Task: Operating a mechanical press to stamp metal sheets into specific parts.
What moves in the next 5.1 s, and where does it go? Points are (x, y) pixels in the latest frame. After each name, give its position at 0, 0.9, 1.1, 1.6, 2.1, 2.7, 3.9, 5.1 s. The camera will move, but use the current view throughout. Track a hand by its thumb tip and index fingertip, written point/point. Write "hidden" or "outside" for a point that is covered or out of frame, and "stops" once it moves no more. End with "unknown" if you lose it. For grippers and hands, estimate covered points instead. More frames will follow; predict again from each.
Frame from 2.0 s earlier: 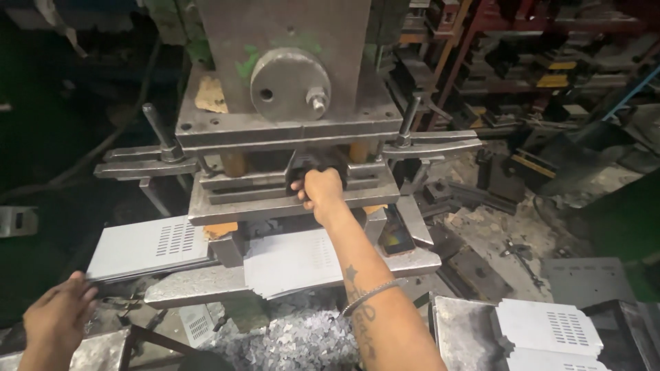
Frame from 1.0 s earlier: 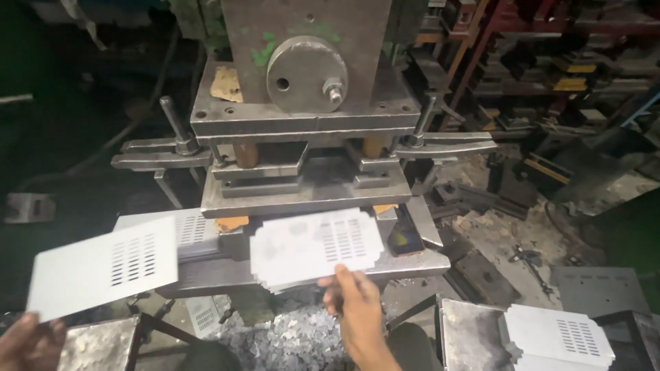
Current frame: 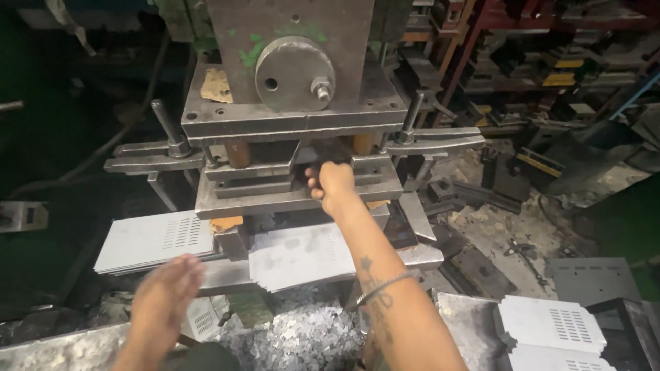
slotted metal sheet: (318, 157) (316, 163) (316, 165) (306, 200) (307, 263) (307, 263) (307, 263) hidden
slotted metal sheet: (155, 240) (160, 241) (155, 246) (118, 273) (283, 230) (318, 156) (318, 158) (295, 260)
slotted metal sheet: hidden hidden hidden (168, 238) (168, 238) (168, 238) (152, 247) (315, 186)
left hand: (181, 262)/(190, 259) (114, 267)/(109, 271) (96, 274)/(96, 278) (50, 329)/(59, 323) (212, 263)/(227, 255) (223, 272)/(236, 271) (92, 288)/(109, 294) (250, 210)/(265, 211)
right hand: (324, 170)/(317, 167) (315, 177)/(304, 175) (314, 175)/(303, 173) (334, 214)/(327, 217) (320, 275)/(313, 280) (305, 171)/(303, 184) (319, 169)/(309, 166) (311, 211)/(302, 209)

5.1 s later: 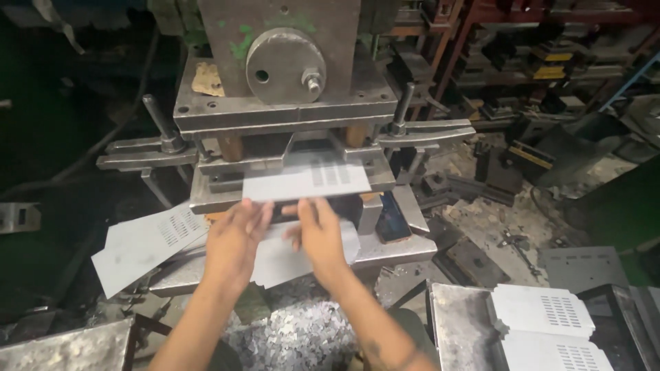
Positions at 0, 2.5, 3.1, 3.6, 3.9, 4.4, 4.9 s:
slotted metal sheet: (306, 177) (302, 246) (297, 253) stops
slotted metal sheet: (147, 249) (84, 306) (305, 175) (312, 153) (314, 152) (309, 155) (309, 155)
left hand: (243, 203)/(258, 205) outside/(6, 358) (235, 210)/(248, 209) (152, 323)/(163, 320) (85, 330)/(117, 317) (157, 315)/(166, 308) (103, 262)/(102, 270)
right hand: (303, 203)/(295, 202) (332, 263)/(324, 268) (299, 199)/(289, 202) (316, 163)/(309, 168) (308, 169)/(303, 169) stops

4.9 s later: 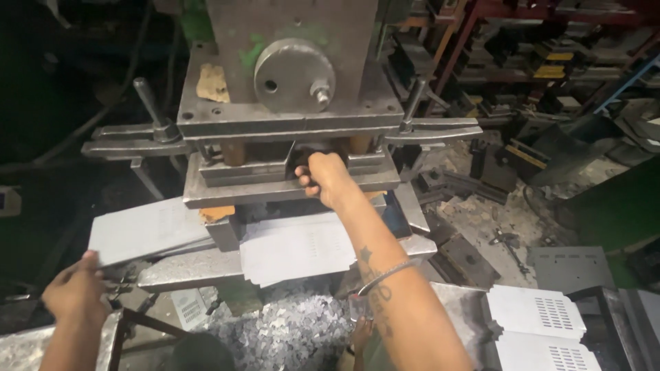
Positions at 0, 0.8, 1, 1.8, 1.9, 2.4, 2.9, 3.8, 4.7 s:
slotted metal sheet: (315, 150) (300, 254) (300, 254) (300, 254) (300, 254) (300, 254) (300, 254) hidden hidden
slotted metal sheet: (150, 230) (124, 253) (256, 220) (316, 144) (314, 144) (313, 151) (315, 142) (306, 247) hidden
stack of notched metal sheets: (296, 251) (296, 251) (296, 251) (296, 251) (296, 251) (296, 251) (296, 251) (296, 251) (321, 256)
left hand: (92, 252)/(92, 260) (40, 293)/(57, 290) (167, 245)/(185, 244) (179, 296)/(193, 291) (176, 301)/(189, 297) (201, 316)/(213, 312) (185, 274)/(197, 269) (237, 266)/(245, 258) (314, 221)/(293, 216)
right hand: (311, 162)/(302, 163) (330, 266)/(319, 274) (313, 265)/(304, 270) (311, 161)/(303, 155) (309, 163)/(302, 158) (312, 160)/(302, 156) (311, 191)/(305, 193) (334, 271)/(323, 288) (315, 259)/(300, 257)

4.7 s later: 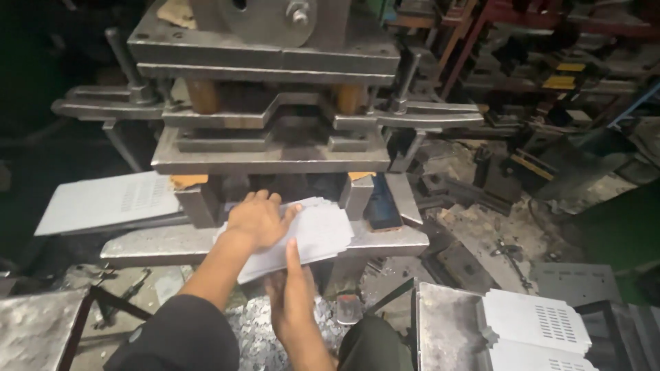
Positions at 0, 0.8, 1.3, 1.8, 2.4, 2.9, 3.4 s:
stack of notched metal sheets: (292, 238) (268, 221) (270, 175) (264, 166) (268, 178) (265, 177) (270, 187)
left hand: (296, 209)/(276, 204) (262, 211)/(271, 200) (275, 204)/(264, 178) (270, 208)/(256, 169) (276, 211)/(271, 187) (275, 212)/(256, 173) (278, 225)/(270, 203)
right hand: (292, 247)/(278, 246) (287, 252)/(296, 225) (282, 228)/(294, 193) (299, 205)/(305, 178) (285, 208)/(297, 179) (286, 208)/(301, 176) (285, 217)/(299, 197)

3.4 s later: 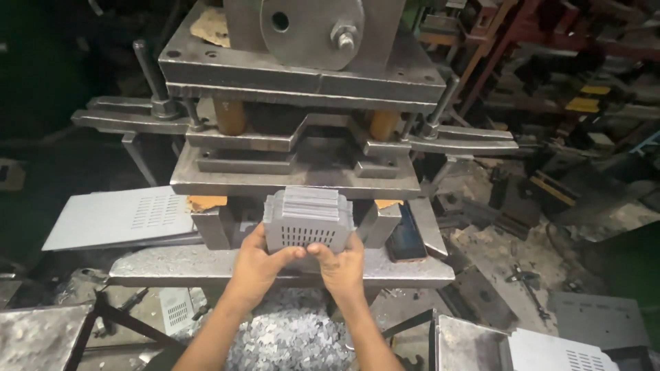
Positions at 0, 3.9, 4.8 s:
slotted metal sheet: (120, 217) (120, 217) (53, 235)
left hand: (301, 252)/(293, 228) (95, 261)/(96, 264) (14, 258)/(19, 263)

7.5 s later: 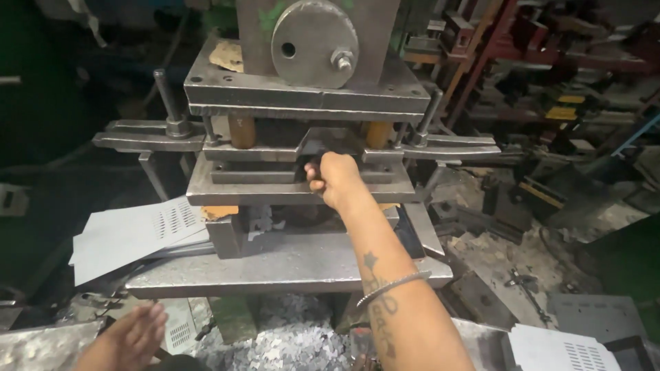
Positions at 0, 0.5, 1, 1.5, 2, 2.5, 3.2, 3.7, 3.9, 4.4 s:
slotted metal sheet: (328, 147) (327, 145) (326, 152) (307, 254) (306, 262) (306, 262) (306, 262) (306, 262) (306, 262) hidden
slotted metal sheet: (139, 237) (140, 235) (110, 270) (72, 296) (260, 223) (326, 147) (326, 148) (326, 151) (327, 150) (306, 253)
slotted metal sheet: (108, 221) (108, 221) (108, 221) (108, 221) (108, 221) (108, 221) (140, 231) (109, 246) (120, 258) (71, 275)
left hand: (135, 306)/(148, 309) (66, 283)/(73, 284) (43, 324)/(49, 325) (5, 352)/(8, 349) (172, 256)/(192, 255) (231, 221)/(247, 218) (83, 257)/(66, 270) (39, 289)/(44, 292) (45, 306)/(50, 308) (18, 324)/(20, 328)
right hand: (322, 164)/(313, 161) (317, 163)/(309, 162) (324, 161)/(313, 157) (332, 269)/(321, 261) (308, 278)/(301, 282) (320, 155)/(308, 158) (322, 163)/(312, 160) (325, 160)/(312, 158) (323, 158)/(312, 154) (327, 277)/(317, 274)

